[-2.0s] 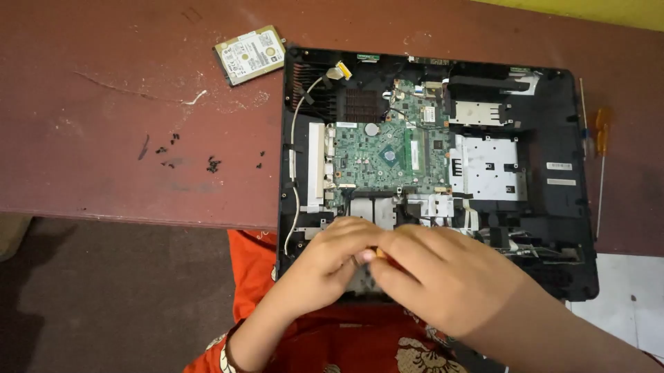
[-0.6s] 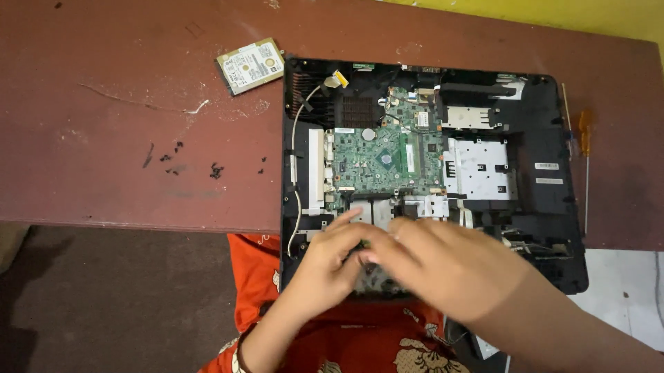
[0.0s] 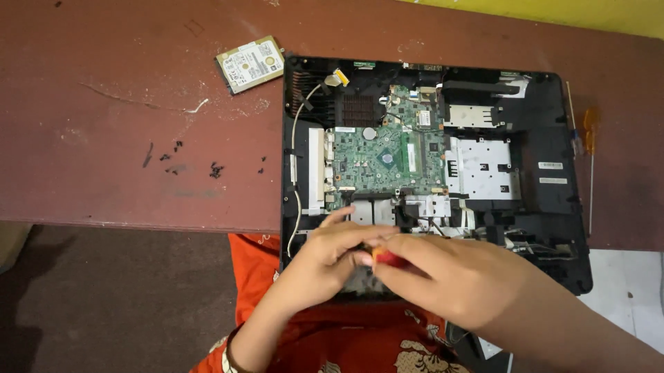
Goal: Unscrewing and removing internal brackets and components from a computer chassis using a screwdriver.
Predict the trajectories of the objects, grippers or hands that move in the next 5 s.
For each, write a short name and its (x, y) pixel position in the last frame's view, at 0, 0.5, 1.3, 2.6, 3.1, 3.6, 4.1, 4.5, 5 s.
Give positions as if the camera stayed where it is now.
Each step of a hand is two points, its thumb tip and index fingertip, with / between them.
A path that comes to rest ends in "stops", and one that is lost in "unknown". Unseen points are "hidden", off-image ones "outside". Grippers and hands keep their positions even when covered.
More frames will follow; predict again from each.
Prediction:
yellow-orange screwdriver with red cap: (384, 256) (388, 261) (394, 247) (385, 264) (429, 257) (523, 280) (487, 324) (485, 333) (491, 330)
small black screw: hidden hidden hidden hidden hidden hidden (382, 280) (383, 292) (403, 298)
left hand: (370, 257)/(394, 229) (380, 256)/(383, 253) (376, 244)/(391, 244) (252, 176)/(250, 181) (275, 221)/(273, 214) (327, 248)/(337, 253) (359, 261)/(364, 263) (374, 282)/(378, 286) (392, 295)/(397, 299)
right hand: (394, 286)/(388, 275) (367, 290)/(411, 261) (428, 278)/(386, 254) (372, 290)/(418, 275) (432, 278)/(435, 247) (555, 299)/(541, 249) (540, 337)/(514, 311) (529, 340)/(494, 321) (527, 338)/(499, 320)

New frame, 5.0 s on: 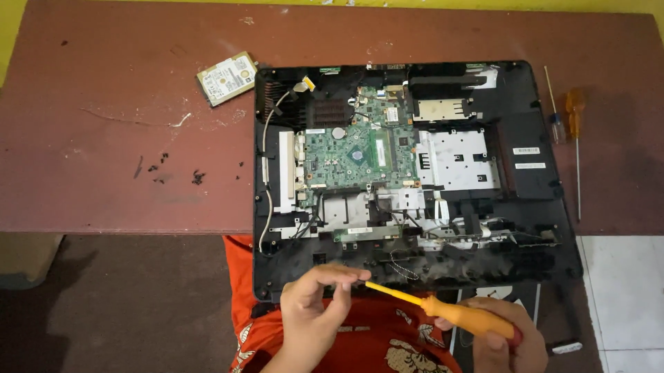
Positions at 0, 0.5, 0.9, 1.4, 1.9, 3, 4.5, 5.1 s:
yellow-orange screwdriver with red cap: (459, 315) (458, 299) (544, 266) (488, 235) (456, 218) (428, 226) (424, 221) (414, 223)
small black screw: (360, 282) (367, 285) (441, 220) (407, 228) (399, 220) hidden hidden hidden
left hand: (349, 279)/(354, 283) (360, 285)/(341, 238) (411, 281)/(400, 238) (407, 275)/(396, 242) (408, 271)/(396, 243) (424, 236)/(407, 217) (416, 225)/(437, 222) (408, 225)/(408, 220)
right hand: (490, 319)/(471, 305) (505, 299)/(466, 287) (594, 281)/(576, 266) (504, 242)/(503, 226) (463, 213)/(467, 211) (437, 232)/(461, 239) (402, 239)/(440, 218) (391, 237)/(425, 203)

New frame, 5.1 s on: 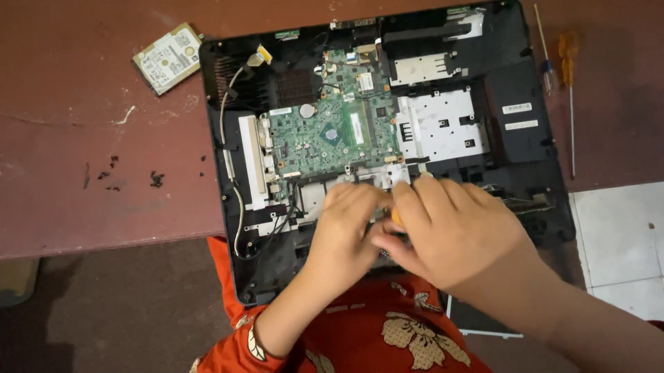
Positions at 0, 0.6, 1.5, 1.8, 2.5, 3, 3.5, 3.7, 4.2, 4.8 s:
yellow-orange screwdriver with red cap: (396, 218) (393, 222) (412, 216) (409, 232) (413, 213) (411, 204) (416, 217) (418, 218) (406, 212) (423, 209)
left hand: (391, 217)/(390, 212) (399, 222)/(395, 214) (395, 216)/(416, 185) (409, 235)/(407, 224) (233, 194)/(230, 159) (183, 216)/(186, 198) (216, 206)/(222, 194) (218, 205)/(225, 193) (219, 206)/(225, 192) (220, 206)/(230, 193)
right hand: (372, 236)/(407, 193) (370, 254)/(401, 188) (408, 238)/(443, 223) (381, 256)/(442, 240) (398, 218)/(468, 236) (478, 219)/(414, 187) (408, 220)/(473, 242) (412, 227)/(459, 228) (402, 223)/(447, 224) (413, 213)/(475, 223)

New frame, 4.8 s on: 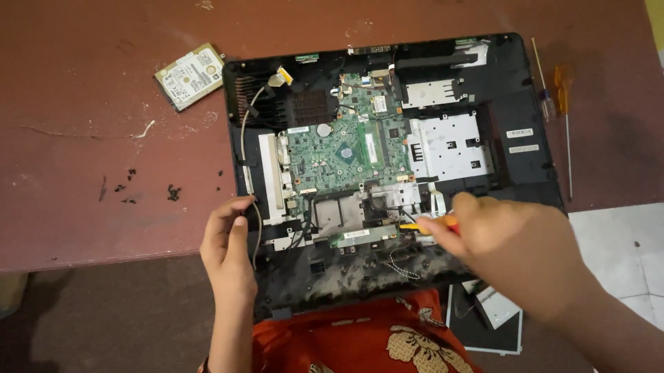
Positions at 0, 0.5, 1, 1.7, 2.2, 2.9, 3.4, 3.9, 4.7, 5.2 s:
yellow-orange screwdriver with red cap: (434, 225) (457, 200) (369, 217) (379, 212) (354, 219) (326, 208) stops
left hand: (238, 218)/(248, 205) (236, 215)/(247, 203) (244, 213)/(255, 202) (289, 220)/(286, 223) (289, 216)/(289, 222) (290, 215)/(290, 221) (299, 219)/(291, 220) (295, 220)/(290, 220) (293, 219)/(290, 222) (289, 215)/(285, 221)
right hand: (424, 228)/(484, 239) (466, 232)/(478, 202) (389, 231)/(366, 207) (397, 223)/(381, 204) (379, 235)/(356, 226) (327, 231)/(321, 224) (328, 230)/(326, 225) (330, 227)/(332, 223) (331, 227)/(330, 225) (336, 231)/(332, 230)

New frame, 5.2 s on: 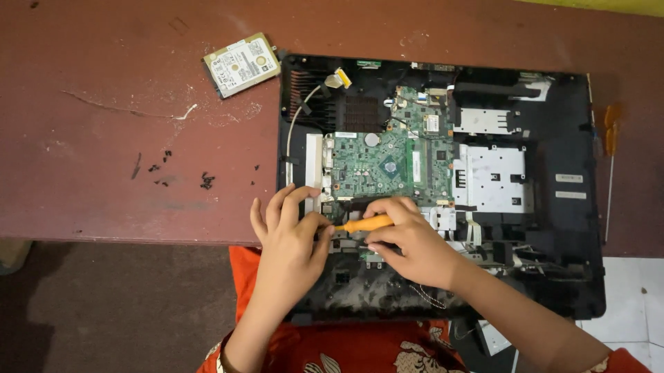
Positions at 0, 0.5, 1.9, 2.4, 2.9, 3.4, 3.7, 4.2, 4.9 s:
yellow-orange screwdriver with red cap: (365, 224) (365, 226) (368, 230) (364, 232) (412, 236) (427, 262) (421, 267) (415, 269) (391, 239)
left hand: (330, 227)/(324, 232) (330, 228)/(324, 231) (330, 231)/(328, 224) stops
right hand: (370, 249)/(365, 247) (368, 258)/(363, 246) (372, 250)/(371, 247) (372, 252)/(365, 245) (455, 265)/(416, 256) (447, 286)/(444, 255) (446, 284)/(435, 267) (438, 294)/(427, 273) (415, 264)/(408, 249)

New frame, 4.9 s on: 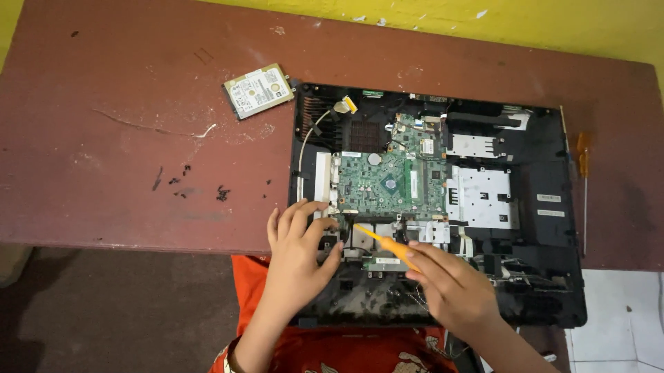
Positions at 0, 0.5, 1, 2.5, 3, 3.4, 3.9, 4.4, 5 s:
yellow-orange screwdriver with red cap: (393, 247) (380, 261) (358, 273) (359, 266) (356, 266) (426, 243) (635, 249) (587, 243) (587, 241)
left hand: (339, 243)/(335, 228) (339, 244)/(334, 229) (345, 249)/(336, 228) (344, 249)/(334, 227) (345, 250)/(335, 228) (338, 242)/(334, 224) (337, 238)/(338, 222) (336, 238)/(334, 226) (252, 138)/(260, 122)
right hand: (415, 271)/(409, 255) (381, 296)/(386, 280) (360, 307)/(353, 300) (346, 310)/(352, 298) (340, 314)/(347, 301) (415, 288)/(423, 259) (628, 269)/(646, 250) (614, 238)/(605, 238) (613, 238)/(623, 232)

